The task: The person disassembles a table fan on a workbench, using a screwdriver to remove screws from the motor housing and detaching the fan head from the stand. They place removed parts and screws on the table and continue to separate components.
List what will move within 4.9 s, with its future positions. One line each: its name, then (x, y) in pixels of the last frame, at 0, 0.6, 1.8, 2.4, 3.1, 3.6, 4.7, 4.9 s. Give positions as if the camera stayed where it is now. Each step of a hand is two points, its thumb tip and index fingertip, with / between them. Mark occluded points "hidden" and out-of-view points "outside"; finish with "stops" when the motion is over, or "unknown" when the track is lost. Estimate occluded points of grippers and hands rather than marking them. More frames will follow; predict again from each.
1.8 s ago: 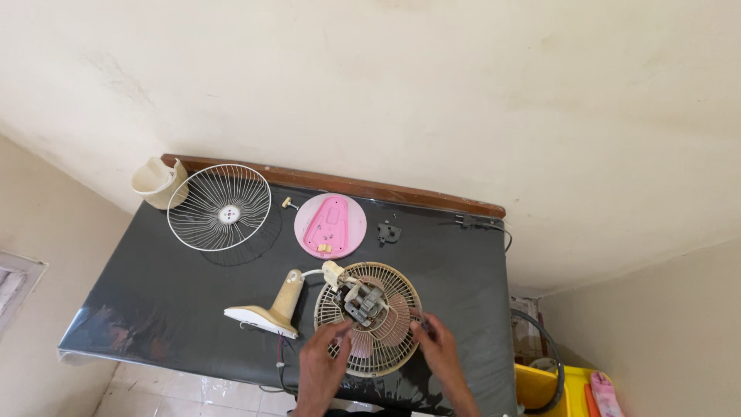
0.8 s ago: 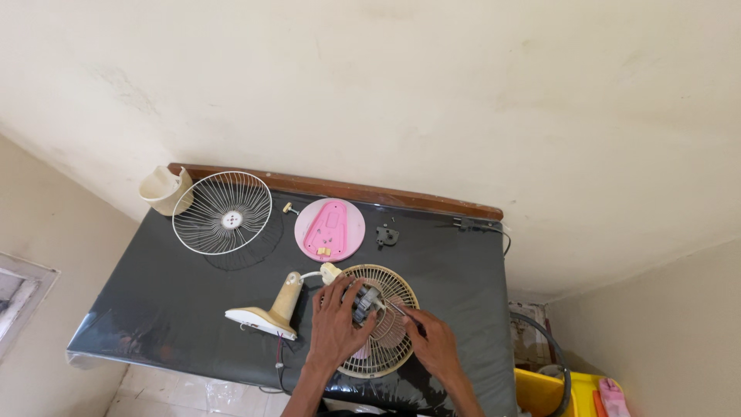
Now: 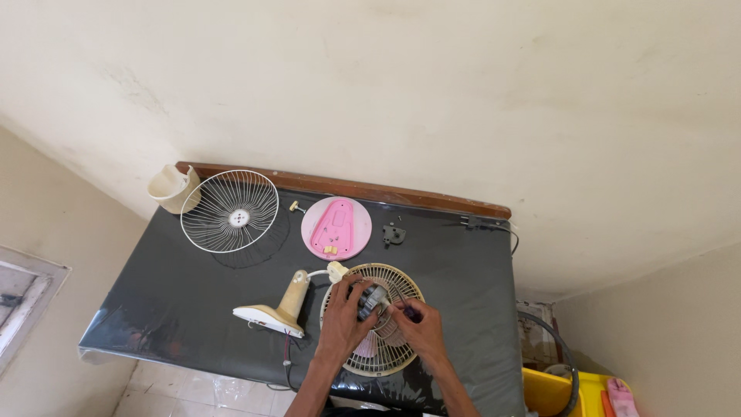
dark-handled screwdriver: (408, 310) (411, 311) (446, 316) (451, 266) (438, 254) (436, 246) (445, 255) (443, 248)
cream plastic gear shaft: (386, 303) (388, 303) (416, 308) (423, 257) (412, 246) (411, 240) (420, 243) (420, 237)
right hand: (390, 307)/(392, 308) (396, 312)/(396, 313) (429, 316)/(427, 319) (437, 268)/(435, 273) (424, 257)/(425, 259) (422, 250)/(422, 254) (429, 254)/(433, 259) (427, 248)/(429, 252)

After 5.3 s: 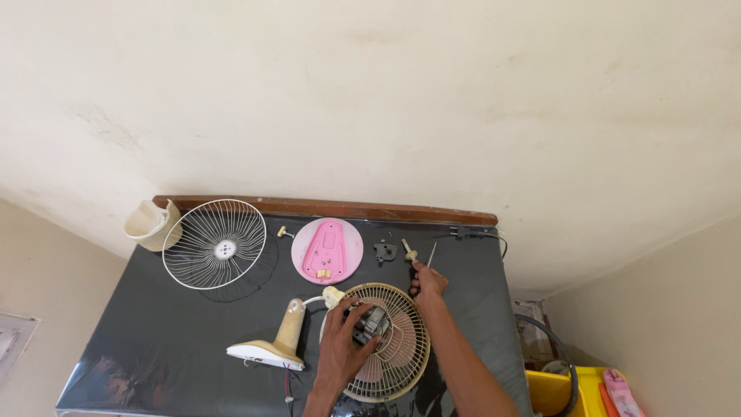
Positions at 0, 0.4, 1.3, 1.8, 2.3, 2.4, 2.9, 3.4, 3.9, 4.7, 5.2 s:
fan head with cream grille, pink blades and motor: (375, 339) (376, 342) (376, 340) (378, 340) (378, 340) (378, 340) (376, 340) (379, 340) (381, 337) (388, 326) (384, 324)
cream fan stand: (276, 345) (276, 345) (276, 345) (276, 345) (276, 345) (276, 345) (276, 345) (276, 351) (276, 353) (280, 366) (278, 369)
dark-handled screwdriver: (430, 262) (426, 262) (436, 280) (444, 339) (443, 340) (444, 342) (442, 344) (438, 348) (445, 331) (435, 294) (431, 285)
left hand: (378, 344)/(368, 307) (377, 345)/(367, 308) (378, 343)/(362, 300) (367, 354)/(344, 319) (351, 355)/(335, 330) (353, 352)/(336, 326) (356, 326)/(352, 313) (349, 320)/(346, 311) (337, 315)/(336, 310) (330, 320)/(337, 321) (330, 318)/(339, 316)
right hand: (414, 262)/(416, 269) (413, 264)/(414, 270) (432, 286)/(427, 288) (441, 351)/(448, 336) (439, 350)/(445, 343) (440, 350)/(446, 343) (432, 347)/(437, 344) (426, 344)/(427, 348) (433, 336)/(430, 340) (419, 317)/(420, 297) (416, 307)/(416, 290)

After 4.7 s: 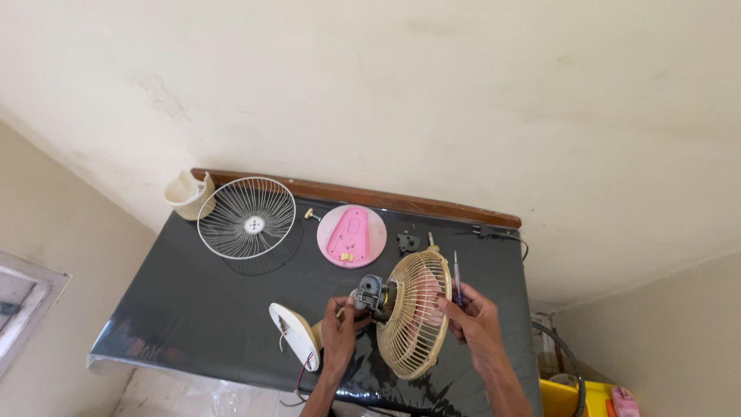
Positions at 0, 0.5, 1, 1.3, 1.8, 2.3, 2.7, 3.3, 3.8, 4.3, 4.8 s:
fan head with cream grille, pink blades and motor: (408, 309) (404, 306) (409, 301) (419, 299) (435, 308) (429, 310) (416, 310) (412, 318) stops
dark-handled screwdriver: (457, 281) (454, 273) (458, 261) (474, 261) (495, 280) (494, 287) (481, 297) (468, 305) (442, 311) stops
left hand: (350, 299)/(356, 302) (350, 297)/(358, 297) (355, 295)/(360, 284) (364, 291)/(365, 276) (384, 295)/(383, 277) (379, 299)/(380, 283) (378, 304)/(376, 284) (390, 315)/(382, 288) (386, 310)/(386, 295) stops
right hand: (440, 302)/(442, 284) (439, 292)/(438, 277) (444, 277)/(441, 265) (461, 273)/(456, 266) (486, 289)/(479, 280) (483, 300)/(476, 286) (475, 304)/(466, 291) (466, 312)/(463, 305) (415, 323)/(424, 287) (414, 321)/(421, 286) (413, 322)/(418, 287)

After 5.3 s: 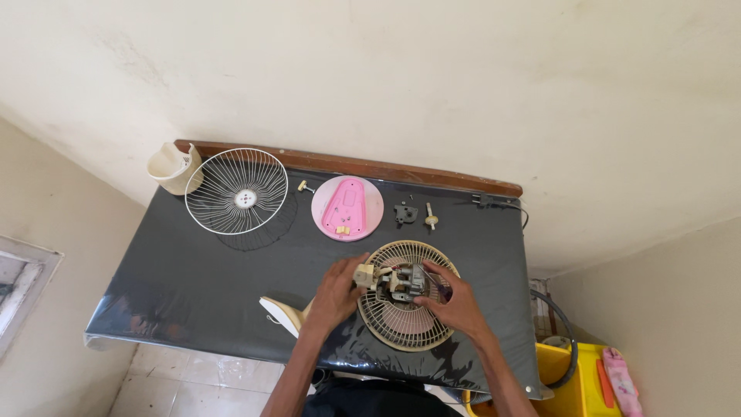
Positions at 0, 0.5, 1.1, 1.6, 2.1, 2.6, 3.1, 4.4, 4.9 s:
cream fan stand: (291, 317) (291, 318) (290, 319) (290, 318) (289, 322) (289, 319) (289, 322) (290, 327) (305, 343)
dark-handled screwdriver: (441, 288) (435, 286) (434, 285) (433, 286) (434, 282) (433, 278) (463, 290) (466, 313) (472, 293)
left hand: (364, 290)/(366, 253) (364, 288)/(367, 267) (364, 285)/(361, 271) (366, 285)/(363, 267) (366, 286)/(364, 272) (367, 284)/(363, 272) (367, 288)/(363, 271) (369, 297)/(362, 282) (377, 322)/(367, 309)
right hand: (413, 302)/(423, 260) (406, 301)/(417, 261) (409, 300)/(419, 264) (405, 303)/(418, 263) (404, 301)/(417, 261) (409, 299)/(421, 261) (454, 298)/(458, 279) (461, 315)/(464, 309) (461, 289)/(467, 283)

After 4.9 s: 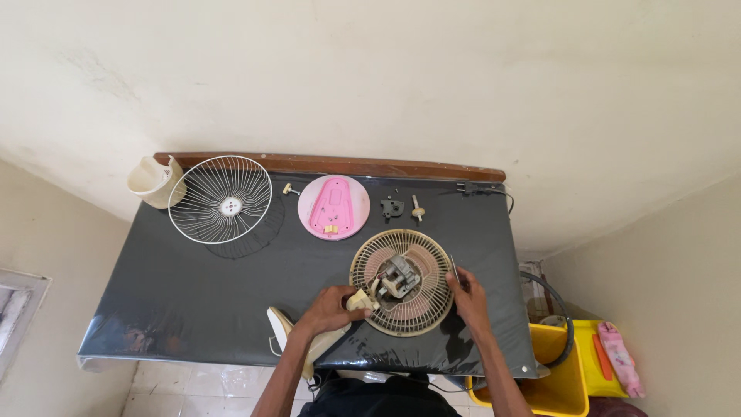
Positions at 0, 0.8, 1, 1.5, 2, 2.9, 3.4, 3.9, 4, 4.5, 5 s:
fan head with cream grille, pink blades and motor: (402, 281) (395, 263) (395, 263) (391, 266) (390, 264) (386, 268) (399, 245) (387, 212) (386, 210) (387, 183) (383, 207)
cream fan stand: (299, 341) (314, 341) (308, 340) (297, 340) (298, 338) (298, 338) (321, 337) (330, 347) (331, 344) (356, 312) (366, 323)
dark-handled screwdriver: (457, 276) (456, 273) (454, 284) (447, 288) (445, 315) stops
left hand: (369, 313)/(359, 302) (333, 304)/(324, 284) (350, 307)/(339, 276) (342, 296)/(346, 267) (371, 281)/(361, 254) (363, 249)/(348, 235) (360, 251)/(347, 220) (349, 235)/(327, 197) (349, 230)/(324, 193) (344, 213)/(317, 169) (354, 252)/(322, 192)
right hand: (449, 274)/(455, 268) (454, 284)/(456, 269) (451, 300)/(456, 281) (439, 298)/(446, 287) (438, 257)/(443, 249) (414, 264)/(435, 250) (416, 255)/(449, 217) (394, 224)/(447, 156) (392, 216)/(442, 151) (392, 194)/(453, 117) (398, 217)/(437, 138)

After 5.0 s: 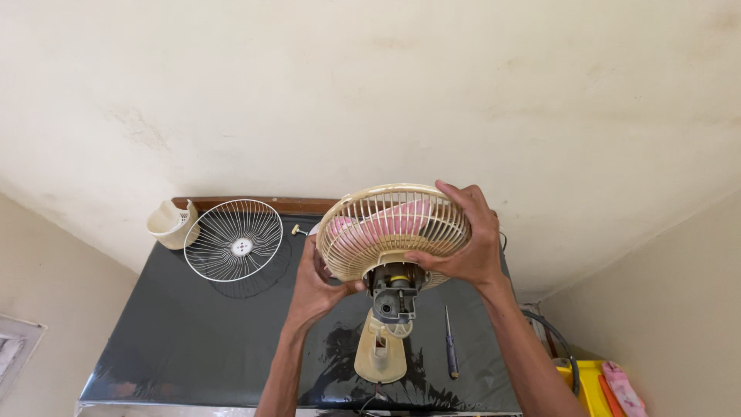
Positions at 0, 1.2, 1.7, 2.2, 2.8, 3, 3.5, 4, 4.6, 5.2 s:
fan head with cream grille, pink blades and motor: (393, 244) (375, 249) (365, 253) (363, 257) (371, 265) (369, 263) (374, 257) (369, 248) (363, 247) (350, 243)
cream fan stand: (380, 351) (394, 367) (396, 374) (395, 368) (396, 362) (395, 365) (392, 359) (387, 354) (384, 354) (386, 360)
left hand: (367, 285)/(337, 232) (356, 274)/(330, 247) (346, 272)/(325, 254) (355, 276)/(329, 265) (370, 269)/(342, 274) (362, 268)/(341, 272) (368, 273)/(343, 279) (356, 266)/(332, 270) (352, 266)/(330, 271) (339, 265)/(316, 269)
right hand: (407, 251)/(439, 184) (425, 275)/(432, 236) (389, 306)/(403, 295) (410, 292)/(408, 293) (429, 302)/(423, 295) (430, 301)/(425, 297) (426, 295)/(419, 283) (426, 290)/(422, 267) (386, 300)/(425, 267) (387, 314)/(396, 298)

